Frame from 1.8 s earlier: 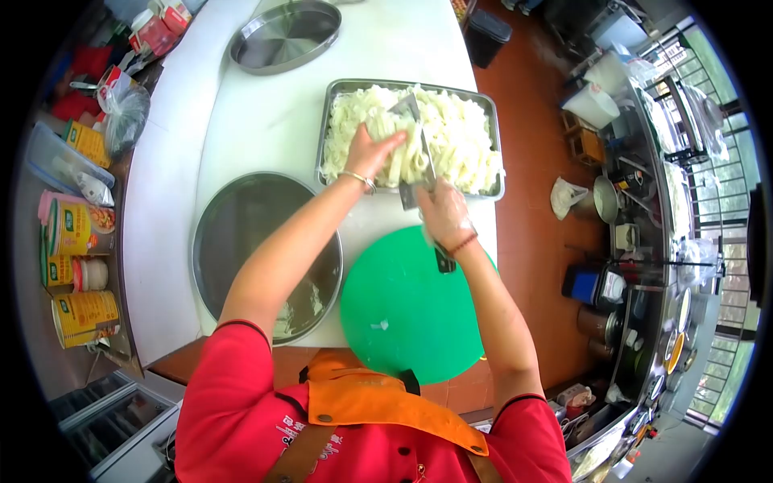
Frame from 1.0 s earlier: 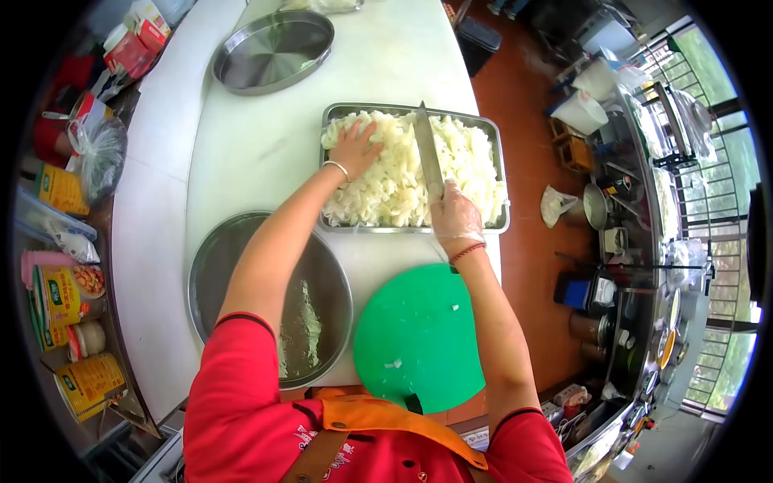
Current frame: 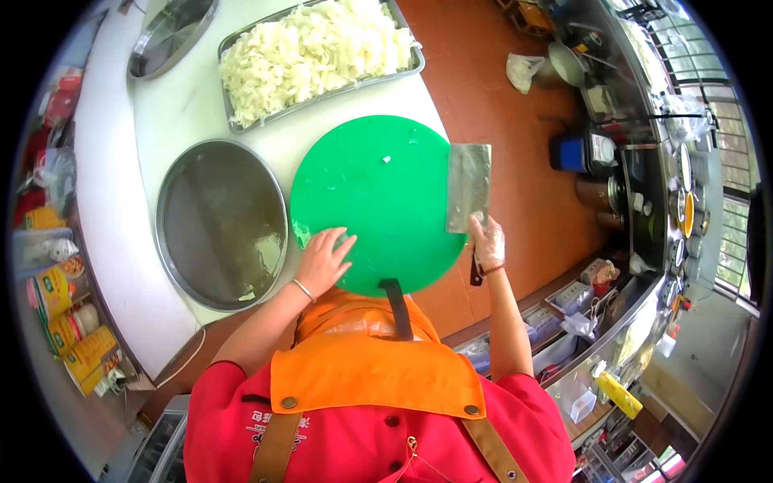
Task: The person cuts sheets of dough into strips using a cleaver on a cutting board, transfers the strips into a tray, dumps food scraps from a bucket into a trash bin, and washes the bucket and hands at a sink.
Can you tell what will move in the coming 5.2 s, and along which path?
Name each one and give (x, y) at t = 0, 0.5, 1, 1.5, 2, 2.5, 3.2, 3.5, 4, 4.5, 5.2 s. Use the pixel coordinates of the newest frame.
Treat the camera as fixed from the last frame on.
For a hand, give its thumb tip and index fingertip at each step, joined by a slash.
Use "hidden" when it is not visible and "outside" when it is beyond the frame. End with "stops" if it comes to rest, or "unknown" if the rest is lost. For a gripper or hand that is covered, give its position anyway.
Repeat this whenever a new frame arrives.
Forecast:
steel cleaver: (469, 197) (415, 174) (344, 203) (398, 243) (367, 266) (321, 188) (311, 86) (296, 113) (223, 231) (235, 252) (237, 259)
left hand: (348, 260)/(352, 237) (329, 236)/(318, 218) (300, 262)/(286, 242) (321, 263)/(310, 240) (360, 268)/(333, 246) (306, 235)/(325, 210) (236, 79)/(250, 54) (230, 71)/(228, 44) (180, 179)/(179, 166) (233, 196)/(236, 187) (248, 218)/(246, 200)
right hand: (472, 218)/(470, 221) (423, 191)/(435, 191) (370, 213)/(387, 198) (427, 253)/(428, 240) (380, 292)/(391, 284) (338, 214)/(348, 220) (330, 110)/(339, 111) (331, 163)/(329, 126) (271, 264)/(240, 250) (273, 277)/(265, 267) (430, 146)/(433, 147)

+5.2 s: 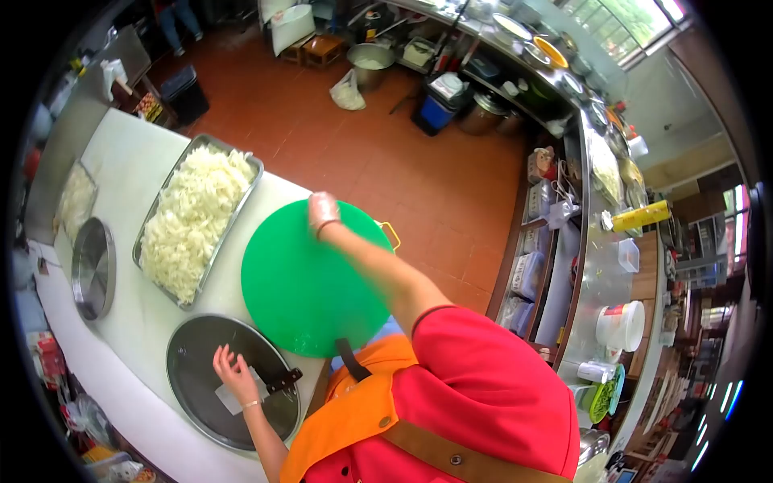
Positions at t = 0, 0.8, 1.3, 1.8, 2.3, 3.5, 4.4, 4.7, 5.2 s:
left hand: (237, 357)/(226, 346) (331, 266)/(324, 246) (438, 178)/(436, 164) (440, 118)/(434, 113) (454, 103)/(447, 99) (480, 150)/(472, 152) (487, 180)/(482, 182) (490, 163)/(486, 164) (507, 178)/(508, 179)
right hand: (311, 211)/(313, 210) (454, 241)/(452, 244) (541, 216)/(540, 218) (541, 130)/(542, 132) (515, 84)/(514, 84) (520, 91)/(521, 92) (502, 73)/(504, 75) (501, 80)/(502, 80) (503, 108)/(499, 107)

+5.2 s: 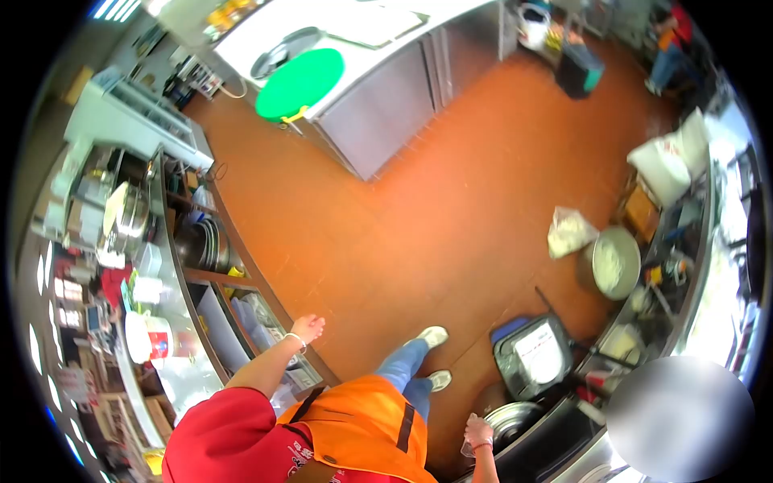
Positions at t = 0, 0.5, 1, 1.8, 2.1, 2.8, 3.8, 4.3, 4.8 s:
round green cutting board: (300, 85) (300, 85) (300, 85) (290, 77) (298, 81) (315, 135) (517, 479) (520, 466) (516, 453)
left hand: (322, 321)/(322, 325) (285, 313)/(288, 312) (242, 274)/(246, 277) (252, 151)/(256, 153) (258, 109)/(269, 114) (266, 131)/(279, 132) (541, 432)/(533, 431) (550, 437)/(545, 435) (558, 411)/(549, 416)
right hand: (465, 429)/(470, 425) (436, 265)/(434, 266) (297, 129)/(296, 136) (286, 115)/(296, 121) (319, 110)/(313, 112) (320, 183)/(315, 186) outside (477, 480)/(483, 477) (491, 466)/(496, 461)

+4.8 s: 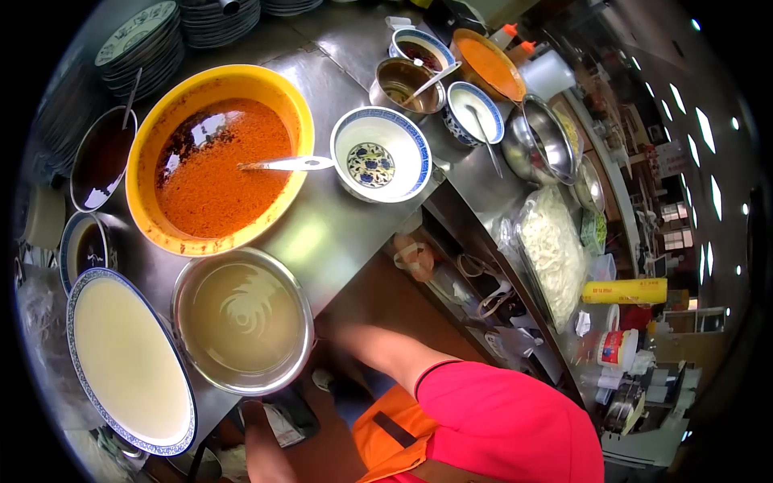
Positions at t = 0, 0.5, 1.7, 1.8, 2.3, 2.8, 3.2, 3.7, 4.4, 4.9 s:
round green cutting board: (281, 357) (280, 340) (286, 341) (286, 341) (286, 341) hidden hidden hidden hidden hidden
white bucket with red label: (617, 348) (617, 348) (617, 348) (617, 348) (617, 348) (617, 348) (617, 348) (617, 348) (606, 386) (599, 432)
cucumber scraps: hidden hidden hidden hidden hidden hidden (622, 354) (622, 354) (609, 383) (593, 430)
left hand: (232, 378)/(239, 367) (267, 382)/(272, 376) (601, 433)/(609, 418) (598, 420)/(603, 414) (592, 364)/(591, 365) (620, 352)/(614, 341) (608, 364)/(605, 363) (600, 377)/(596, 380) (614, 349)/(611, 349) (607, 337)/(608, 328)
right hand: (300, 308)/(294, 310) (314, 322)/(313, 327) (596, 387)/(588, 379) (601, 387)/(597, 383) (598, 396)/(600, 388) (619, 361)/(622, 354) (618, 385)/(618, 383) (629, 377)/(620, 376) (612, 405)/(610, 401) (599, 449)/(596, 449)

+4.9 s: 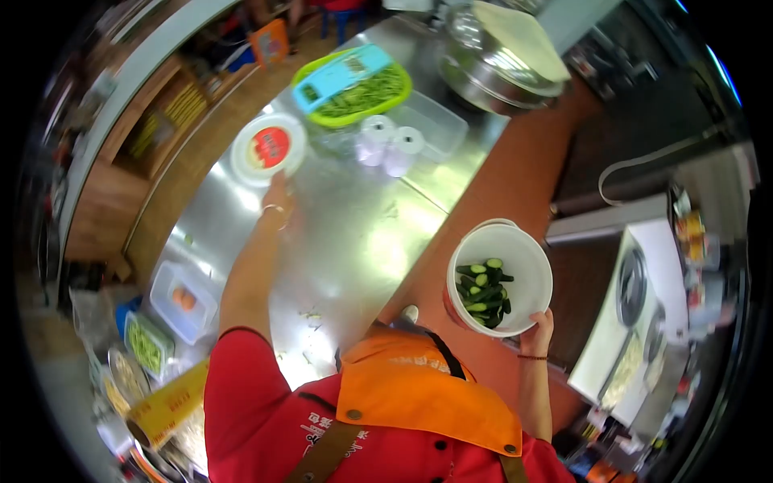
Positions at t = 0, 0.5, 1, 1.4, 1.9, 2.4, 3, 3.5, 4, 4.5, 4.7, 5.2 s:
white bucket with red label: (499, 279) (546, 279) (580, 220) (589, 159) (604, 109) (606, 72) (624, 65) (633, 94) (643, 105) (650, 108) (653, 114) (657, 117)
white lid with red label: (268, 149) (301, 189) (302, 185) (302, 185) hidden hidden hidden hidden hidden hidden hidden hidden
cucumber scraps: (483, 292) (517, 289) (557, 236) (562, 183) (582, 119) hidden hidden hidden (623, 118) stops
left hand: (289, 184)/(276, 171) (320, 225)/(322, 208) (552, 207)/(547, 203) (577, 143)/(573, 142) (602, 97)/(597, 96) (602, 63)/(601, 65) (618, 53)/(617, 55) (615, 61)/(614, 62) (625, 71)/(624, 72) (633, 94)/(630, 97) (638, 100)/(636, 106) (643, 100)/(640, 102)
right hand: (532, 315)/(534, 298) (571, 313)/(578, 303) (610, 236)/(614, 224) (609, 171)/(609, 169) (620, 114)/(625, 110) (609, 72)/(611, 73) (628, 67)/(630, 70) (642, 104)/(642, 105) (647, 107)/(646, 109) (653, 107)/(652, 111) (656, 111)/(656, 115) (658, 117)/(660, 120)

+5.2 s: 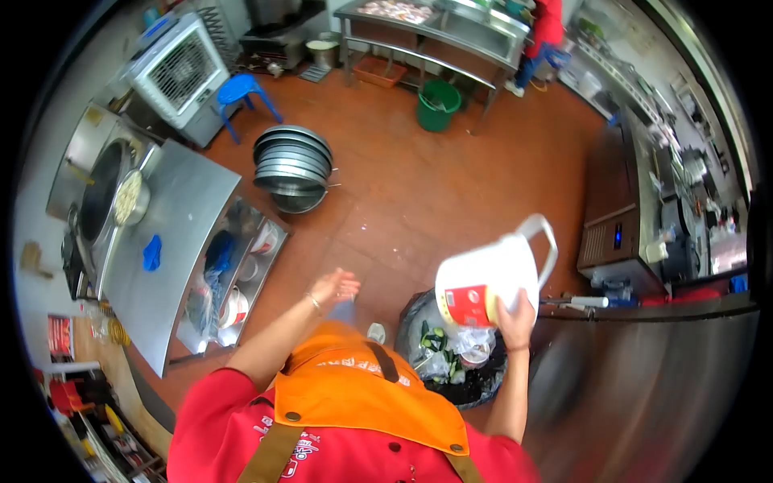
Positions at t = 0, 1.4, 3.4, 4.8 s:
white bucket with red label: (488, 284) (464, 79) (477, 47) (477, 47)
left hand: (341, 268)/(352, 276) (444, 53)/(438, 52) (485, 37)/(487, 40) (472, 55)/(468, 58)
right hand: (503, 297)/(513, 292) (470, 79)/(467, 77) (507, 32)/(502, 29) outside

